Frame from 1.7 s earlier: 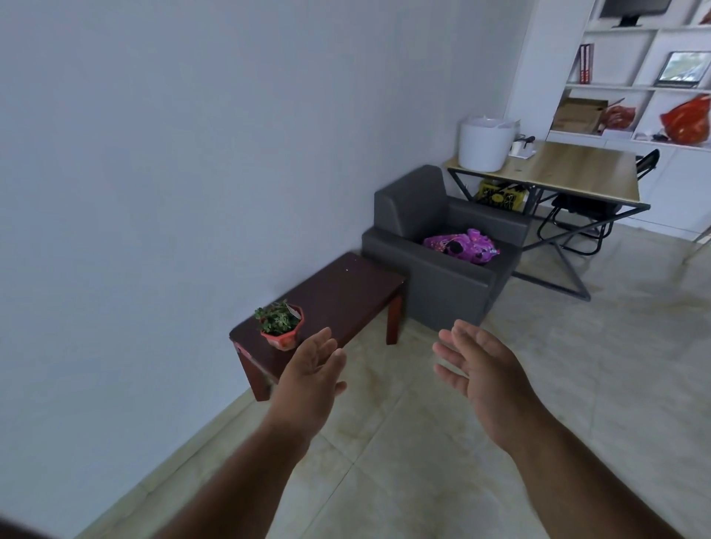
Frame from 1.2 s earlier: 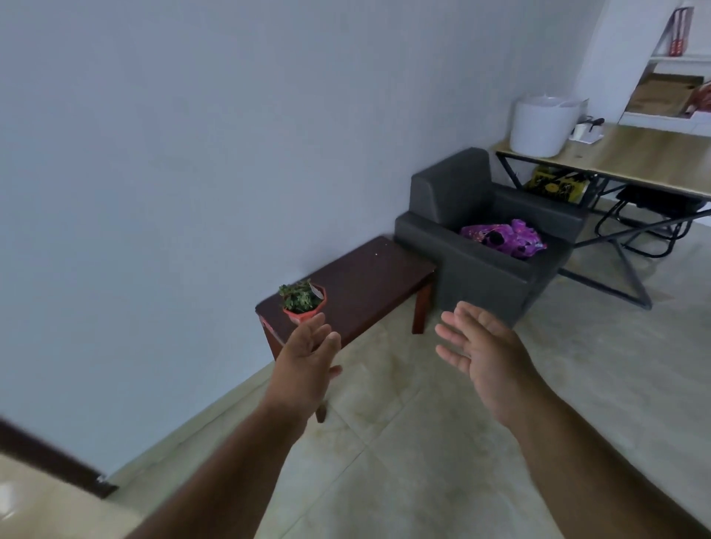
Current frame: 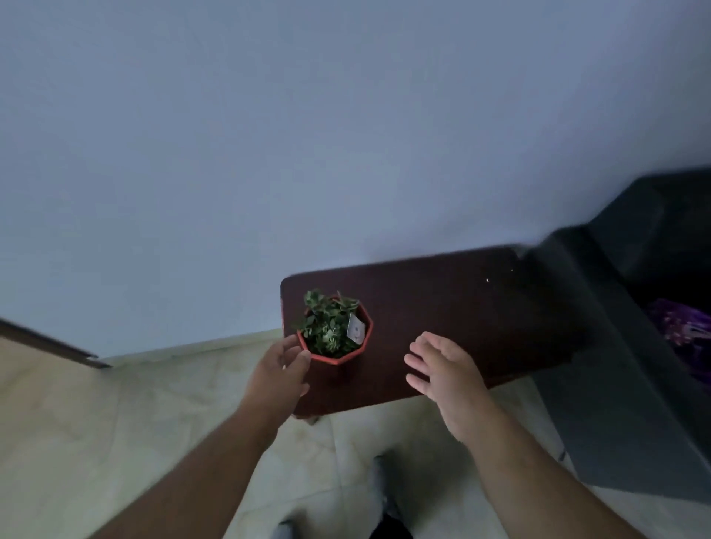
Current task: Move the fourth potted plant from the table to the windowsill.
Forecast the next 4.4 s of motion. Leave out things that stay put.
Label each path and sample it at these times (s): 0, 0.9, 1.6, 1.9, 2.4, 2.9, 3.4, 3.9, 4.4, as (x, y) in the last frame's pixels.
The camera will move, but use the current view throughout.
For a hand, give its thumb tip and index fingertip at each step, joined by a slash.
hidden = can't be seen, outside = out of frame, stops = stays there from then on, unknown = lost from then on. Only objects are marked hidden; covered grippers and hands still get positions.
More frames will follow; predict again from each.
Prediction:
succulent in red octagonal pot: (334, 330) (335, 326) (275, 310) (87, 355) outside hidden hidden hidden hidden
left hand: (307, 352)/(303, 338) (313, 345)/(313, 334) (252, 361)/(240, 335) (38, 453)/outside unknown
right hand: (417, 342)/(420, 337) (369, 331)/(364, 328) (322, 304)/(317, 300) (155, 326)/(154, 327) outside unknown

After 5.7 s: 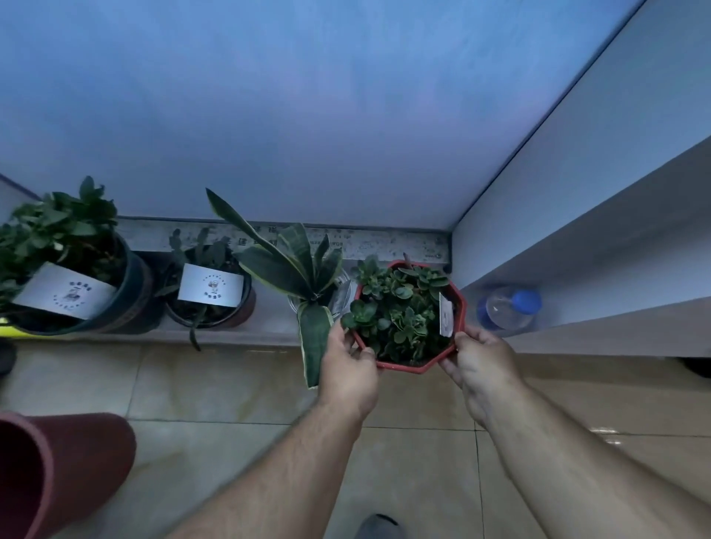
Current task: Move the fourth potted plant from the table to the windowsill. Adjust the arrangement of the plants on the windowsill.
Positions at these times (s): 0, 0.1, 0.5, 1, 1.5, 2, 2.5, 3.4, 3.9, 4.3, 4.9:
succulent in red octagonal pot: (405, 317) (400, 312) (407, 297) (408, 289) stops
leafy plant in large teal pot: (76, 272) (76, 272) (76, 272) (76, 272) (76, 272) (76, 272) (76, 272) (93, 281) (94, 280) (53, 284) (67, 279)
left hand: (366, 354)/(361, 316) (365, 351)/(361, 314) (374, 331)/(366, 302) (365, 362)/(353, 327) outside outside outside (19, 303)/(14, 277) (24, 305)/(30, 283) outside (0, 304)/(5, 283)
right hand: (453, 336)/(445, 323) (448, 333)/(442, 321) (448, 321)/(447, 311) (442, 337)/(443, 329) (189, 352)/(196, 334) (58, 386)/(78, 365) (114, 262)/(122, 253) (129, 291)/(138, 299) (124, 300)/(122, 300) (80, 309)/(80, 309) (96, 303)/(97, 306)

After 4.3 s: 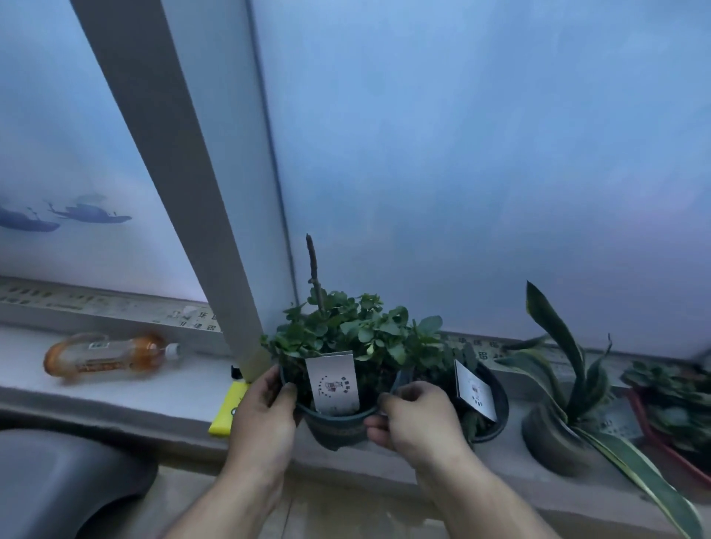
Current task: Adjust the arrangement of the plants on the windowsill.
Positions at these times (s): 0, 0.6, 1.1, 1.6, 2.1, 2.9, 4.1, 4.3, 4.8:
leafy plant in large teal pot: (338, 370) (352, 367) stops
small cactus in brown pot with black rim: (469, 398) (469, 398) (469, 398) (479, 410) (475, 414) (479, 413) (488, 418) stops
snake plant in clear cup: (567, 420) (567, 420) (567, 420) (567, 420) (567, 420) (567, 420) (567, 420) (567, 420) (589, 438)
left hand: (292, 382)/(299, 361) (308, 379)/(317, 358) (305, 396)/(299, 391) (461, 431)/(461, 419) (439, 414)/(443, 412) (460, 432)/(470, 434) (679, 481)/(659, 447) (672, 471)/(657, 443) (644, 452)/(575, 424)
right hand: (386, 398)/(384, 398) (397, 394)/(395, 398) (419, 399)/(422, 400) (543, 417)/(531, 431) (530, 435)/(520, 441) (513, 438)/(509, 444) outside outside (701, 465)/(652, 483)

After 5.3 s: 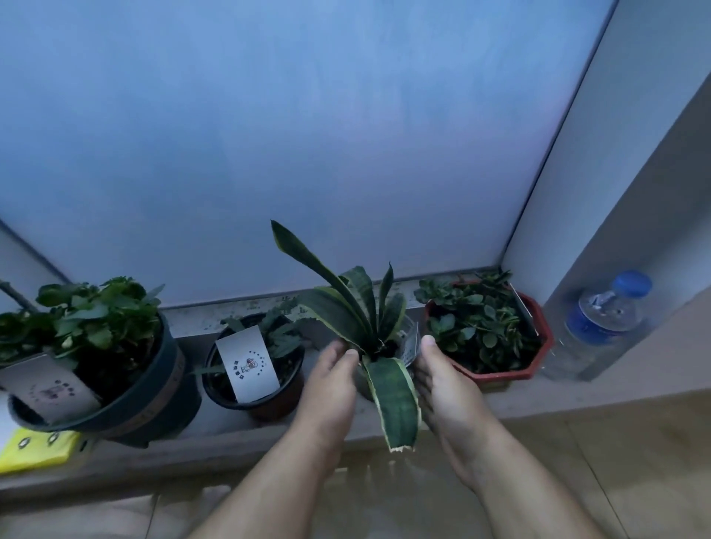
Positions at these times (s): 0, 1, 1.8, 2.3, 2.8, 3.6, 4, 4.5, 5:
left hand: (355, 349)/(361, 339) (382, 365)/(369, 382) (378, 358)/(380, 373) (380, 387)/(379, 385) (377, 393)/(364, 375) (472, 398)/(463, 343) (478, 385)/(469, 364) (481, 400)/(480, 370) (479, 379)/(467, 353)
right hand: (422, 334)/(386, 352) (416, 340)/(396, 353) (423, 347)/(396, 352) (423, 346)/(402, 366) (431, 336)/(404, 351) (526, 360)/(524, 369) (545, 357)/(537, 363) (538, 349)/(532, 360) (534, 362)/(525, 362)

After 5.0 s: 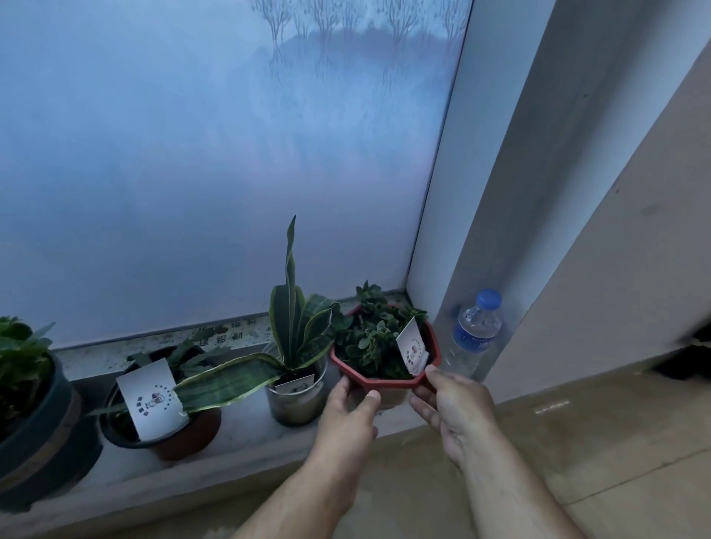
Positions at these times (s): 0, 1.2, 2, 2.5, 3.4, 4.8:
leafy plant in large teal pot: (31, 415) (31, 415) (31, 415) (31, 415) (33, 400) outside
left hand: (375, 390)/(367, 367) (383, 416)/(360, 383) outside outside outside outside
right hand: (424, 370)/(418, 371) (459, 355)/(452, 364) (90, 403)/(80, 416) (96, 448)/(90, 450) (2, 434)/(12, 442) outside

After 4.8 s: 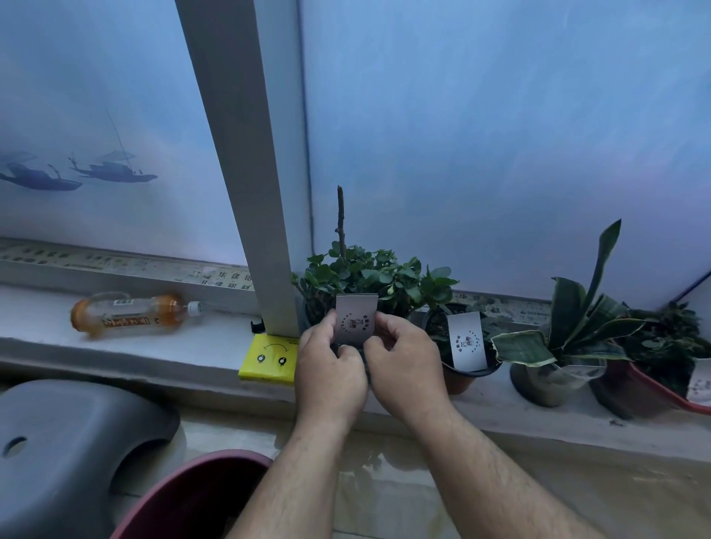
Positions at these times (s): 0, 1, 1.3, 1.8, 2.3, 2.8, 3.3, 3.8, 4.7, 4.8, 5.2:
left hand: (347, 351)/(347, 311) (427, 348)/(421, 327) (465, 362)/(442, 339) (468, 373)/(457, 338) (466, 387)/(456, 341) (465, 384)/(457, 339) (462, 383)/(456, 341) (478, 359)/(468, 330) (589, 411)/(571, 354) (584, 414)/(567, 356) (586, 414)/(573, 357)
right hand: (372, 339)/(357, 316) (468, 347)/(464, 328) (490, 354)/(480, 343) (493, 389)/(479, 354) (494, 384)/(481, 351) (492, 387)/(484, 348) (490, 383)/(481, 350) (539, 363)/(530, 352) (622, 385)/(608, 354) stops

